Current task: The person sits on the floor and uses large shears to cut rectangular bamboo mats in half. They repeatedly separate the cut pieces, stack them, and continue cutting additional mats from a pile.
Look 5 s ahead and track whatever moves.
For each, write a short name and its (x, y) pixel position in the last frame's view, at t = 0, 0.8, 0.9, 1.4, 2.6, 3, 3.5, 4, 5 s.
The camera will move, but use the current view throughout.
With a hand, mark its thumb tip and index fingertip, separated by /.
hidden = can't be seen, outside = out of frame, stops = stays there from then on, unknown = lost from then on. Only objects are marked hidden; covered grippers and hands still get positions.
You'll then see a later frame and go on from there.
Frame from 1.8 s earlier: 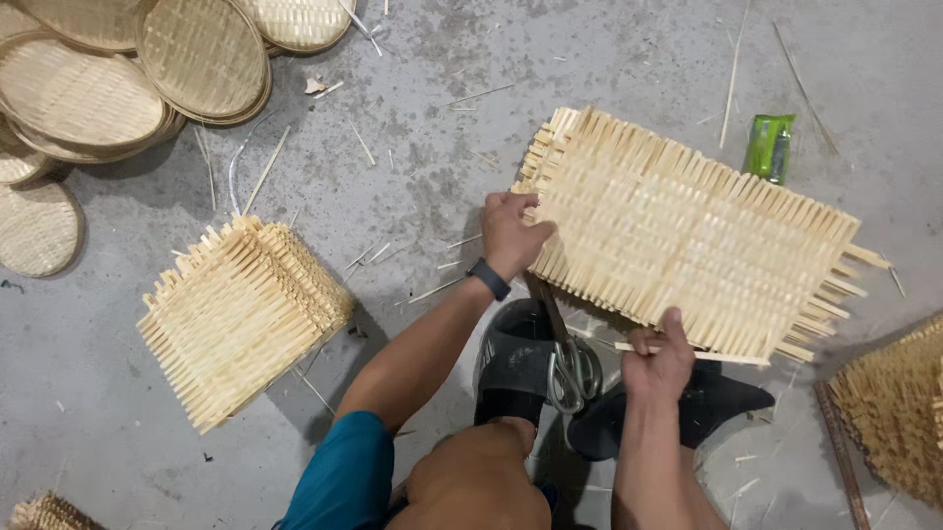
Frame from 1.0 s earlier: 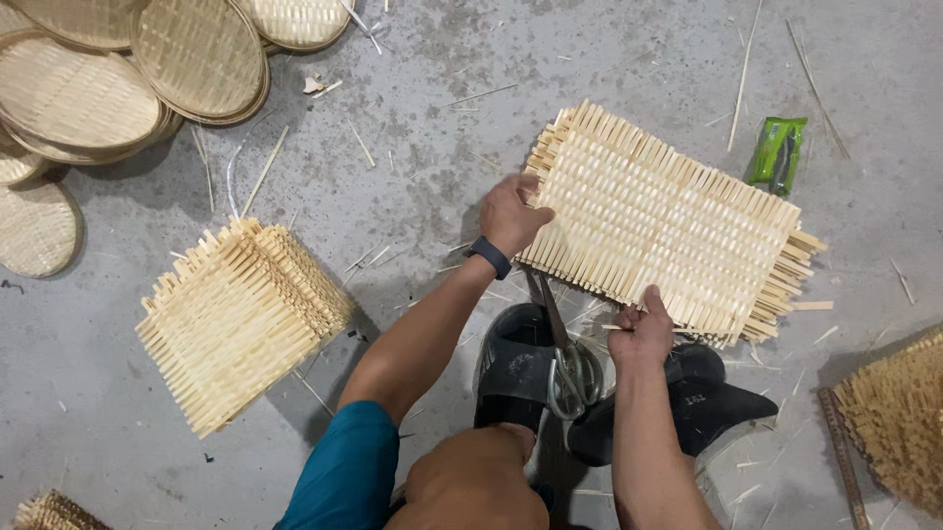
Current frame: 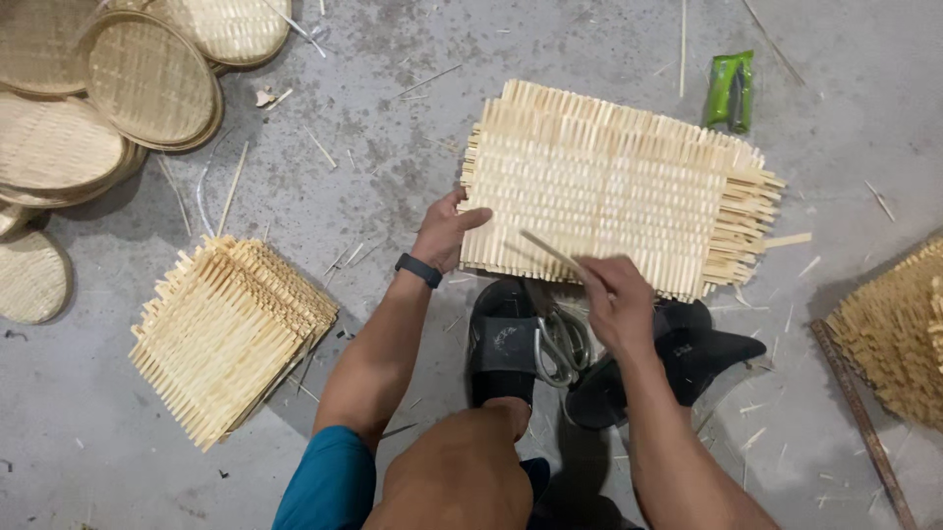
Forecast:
large metal shears: (554, 331) (554, 331) (544, 327) (559, 368) (564, 323) (567, 329) (565, 313) (573, 292) (590, 277)
thin bamboo measuring strip: (563, 258) (523, 227) (530, 226) (529, 220) (522, 210) (520, 222) stops
woven bamboo mat: (594, 199) (592, 200) (591, 197) (591, 204) (592, 199) (585, 208) (586, 202) (581, 201) (574, 214)
left hand: (487, 213)/(484, 193) (493, 221)/(485, 198) (490, 217)/(484, 196) (486, 208)/(486, 189) (531, 254)/(531, 257) (543, 252)/(539, 240) (542, 254)/(538, 243) (542, 258)/(546, 254) (544, 268)/(541, 252)
right hand: (587, 273)/(582, 261) (557, 250)/(564, 246) (561, 331)/(576, 318) (550, 386)/(565, 397) (548, 332)/(550, 351) (554, 329)/(551, 354) (552, 324)/(549, 335) (556, 306)/(556, 317) (585, 289)/(568, 287)

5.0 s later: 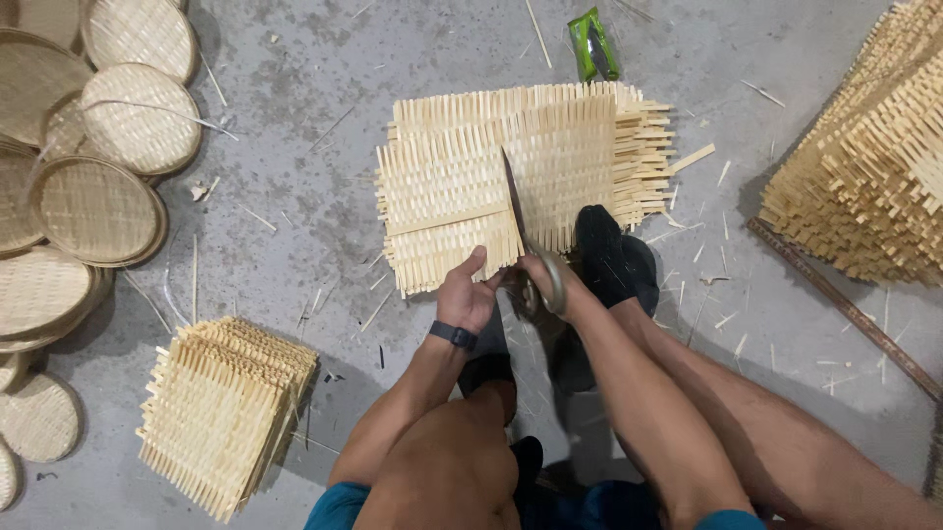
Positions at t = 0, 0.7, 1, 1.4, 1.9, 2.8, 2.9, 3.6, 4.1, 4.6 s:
large metal shears: (528, 247) (527, 222) (522, 229) (514, 224) (509, 300) stops
thin bamboo measuring strip: (446, 222) (444, 204) (438, 195) (419, 180) (449, 142) (643, 294) (627, 296) (566, 275) (612, 282) (672, 291)
woven bamboo mat: (486, 194) (453, 209) (450, 208) (439, 202) (449, 185) (583, 199) (576, 192) (568, 185) (567, 183) (285, 267)
left hand: (479, 251)/(476, 239) (481, 250)/(478, 240) (478, 249)/(476, 238) (465, 244)/(472, 235) (451, 261)/(440, 229) (503, 202)/(495, 193) (505, 179)/(506, 164) (513, 189)/(499, 190) (519, 201)/(507, 185) (275, 339)/(260, 320)
right hand: (522, 258)/(511, 262) (520, 238)/(518, 254) (523, 236)/(507, 247) (521, 226)/(505, 244) (562, 270)/(586, 244) (661, 269)/(628, 245) (639, 276)/(611, 252) (574, 237)/(577, 230) (571, 247)/(569, 258) (649, 301)/(640, 312)

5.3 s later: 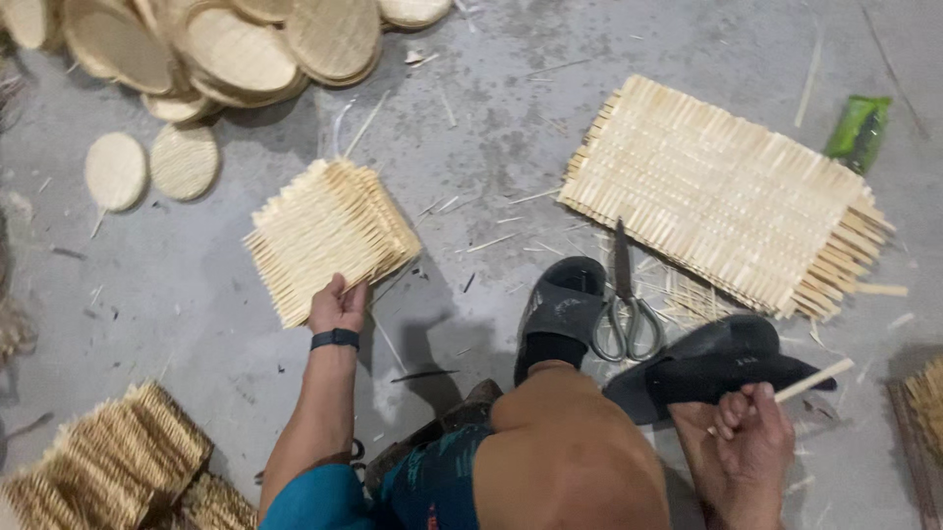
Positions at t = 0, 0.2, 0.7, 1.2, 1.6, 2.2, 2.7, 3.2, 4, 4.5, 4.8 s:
thin bamboo measuring strip: (788, 392) (766, 391) (631, 270) (614, 281) (701, 304) (744, 312) (749, 302) (656, 234) (628, 228) (624, 219) (619, 215)
woven bamboo mat: (715, 194) (715, 194) (741, 197) (739, 188) (744, 170) (785, 195) (735, 185) (709, 181) (709, 197) stops
left hand: (334, 276)/(340, 269) (339, 282)/(359, 285) (590, 199)/(579, 173) (599, 196)/(578, 169) (606, 186)/(587, 158) (651, 231)/(653, 197) (597, 207)/(600, 173) (591, 215)/(594, 197) (600, 209)/(596, 192) (591, 198)/(596, 179) (585, 192)/(588, 181)
right hand: (768, 384)/(746, 388) (748, 400)/(735, 389) (624, 303)/(643, 282) (624, 308)/(630, 289) (680, 293)/(656, 305) (724, 288)/(712, 293) (711, 285)/(706, 301) (680, 263)/(685, 239) (635, 314)/(647, 313) (621, 362)/(642, 349) (624, 362)/(641, 344)

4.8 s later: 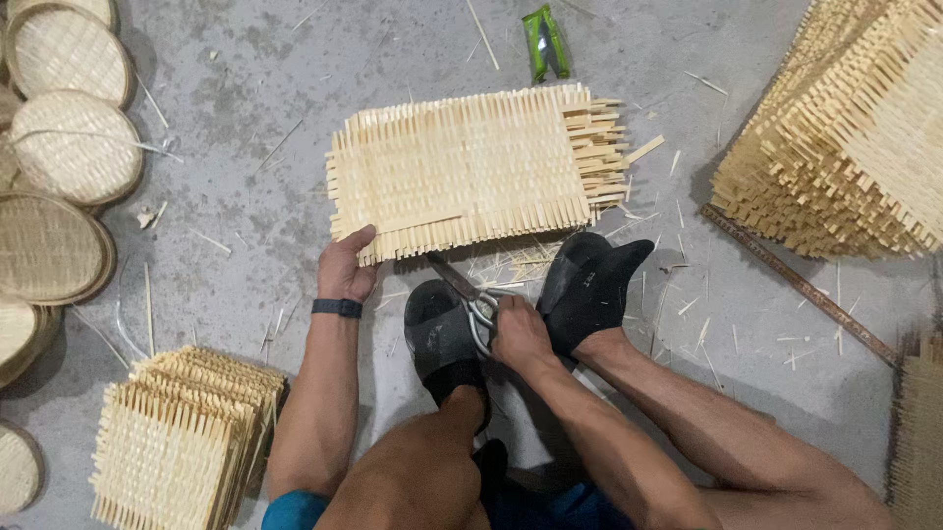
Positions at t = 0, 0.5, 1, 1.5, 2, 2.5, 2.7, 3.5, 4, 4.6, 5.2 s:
large metal shears: (474, 303) (500, 326) (480, 292) (482, 294) (486, 298) (486, 297) (483, 285) (478, 276) (479, 252) (475, 236) (481, 312)
thin bamboo measuring strip: (413, 225) (416, 226) (417, 227) (416, 227) (412, 222) (416, 239) (413, 239) (404, 244) (399, 247) (383, 236) (309, 174)
woven bamboo mat: (460, 174) (463, 176) (463, 174) (463, 176) (465, 177) (467, 195) (460, 194) (457, 201) (435, 207) (402, 226) (351, 198)
left hand: (367, 229)/(367, 216) (373, 228)/(372, 214) (375, 230)/(374, 215) (374, 229)/(373, 216) (375, 247)/(391, 240) (436, 242)/(436, 233) (434, 239)/(437, 233) (432, 253)/(444, 254) (429, 256)/(440, 257) (428, 260)/(432, 254) (363, 262)/(354, 247)
right hand: (506, 338)/(508, 313) (490, 335)/(492, 351) (469, 292)/(467, 318) (469, 294)/(471, 322) (475, 311)/(475, 322) (470, 301)/(477, 323) (467, 295)/(476, 311) (469, 294)/(474, 303) (477, 267)/(476, 278) (465, 244)/(473, 253) (501, 347)/(509, 306)

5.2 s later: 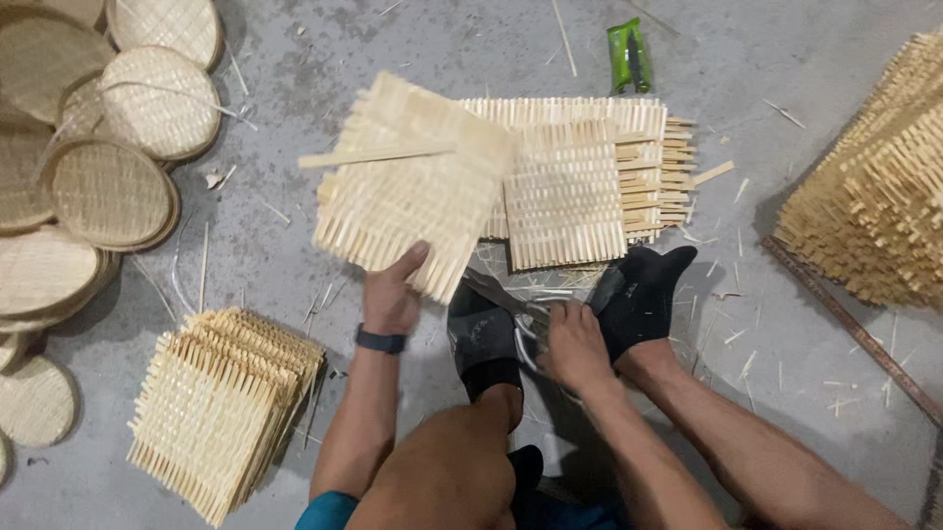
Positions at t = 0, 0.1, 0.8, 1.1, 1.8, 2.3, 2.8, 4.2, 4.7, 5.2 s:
thin bamboo measuring strip: (377, 156) (410, 161) (625, 257) hidden hidden hidden (636, 260) (593, 255) (673, 260) (645, 235)
woven bamboo mat: (415, 184) (435, 200) (529, 258) (575, 214) (571, 200) (440, 179) (144, 440) (195, 443) stops
woven bamboo mat: hidden hidden (476, 131) (476, 131) (476, 131) (476, 131) (476, 131) (480, 166) (547, 160) (511, 159)
left hand: (418, 248)/(408, 232) (427, 261)/(416, 231) (465, 276)/(470, 250) (501, 200)/(486, 153) (530, 216)/(508, 221) (402, 260)/(384, 257) (195, 470)/(195, 461) (446, 212)/(424, 210) (452, 240)/(448, 219) (441, 218)/(430, 205)
right hand: (540, 349)/(552, 310) (545, 324)/(556, 289) (623, 258)/(609, 246) (609, 259)/(614, 254) (590, 237)/(599, 244) (646, 277)/(633, 286) (634, 282)/(623, 295) (576, 255)/(575, 263) (639, 241)/(636, 239) (591, 230)/(596, 231)

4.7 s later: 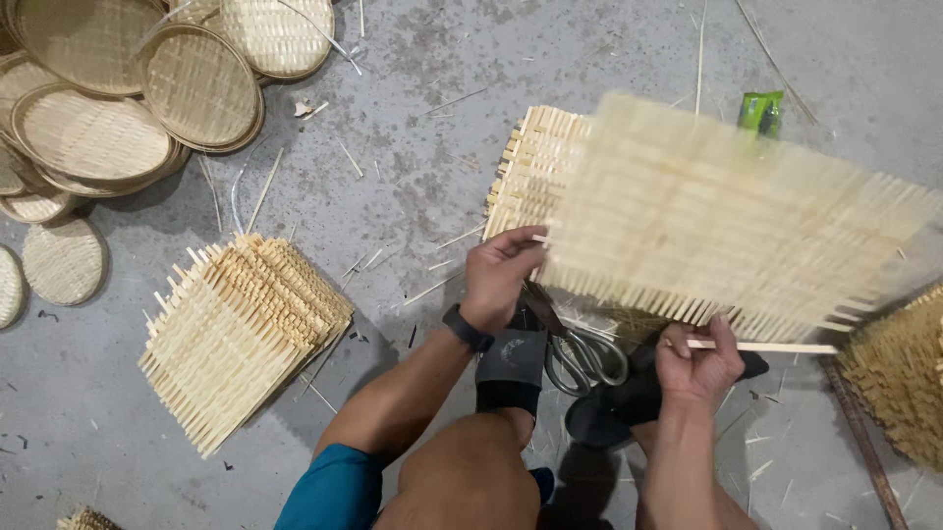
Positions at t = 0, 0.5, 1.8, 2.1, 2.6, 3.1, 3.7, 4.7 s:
thin bamboo measuring strip: (751, 347) (721, 311) (727, 296) (725, 294) (730, 318) (736, 347) (690, 310) (763, 383)
woven bamboo mat: (722, 224) (652, 199) (658, 202) (649, 206) (652, 198) (665, 220) (618, 193) (685, 235)
left hand: (544, 252)/(546, 230) (523, 221)/(515, 204) (553, 227)/(537, 201) (551, 225)/(540, 205) (574, 230)/(566, 216) (543, 229)/(516, 216) (530, 216)/(494, 195) (566, 271)/(568, 244)
right hand: (720, 316)/(717, 313) (664, 285)/(670, 288) (658, 282)/(669, 286) (660, 284)/(660, 287) (691, 282)/(670, 287) (679, 289)/(673, 285) (649, 265)/(645, 266) (735, 335)/(716, 308)

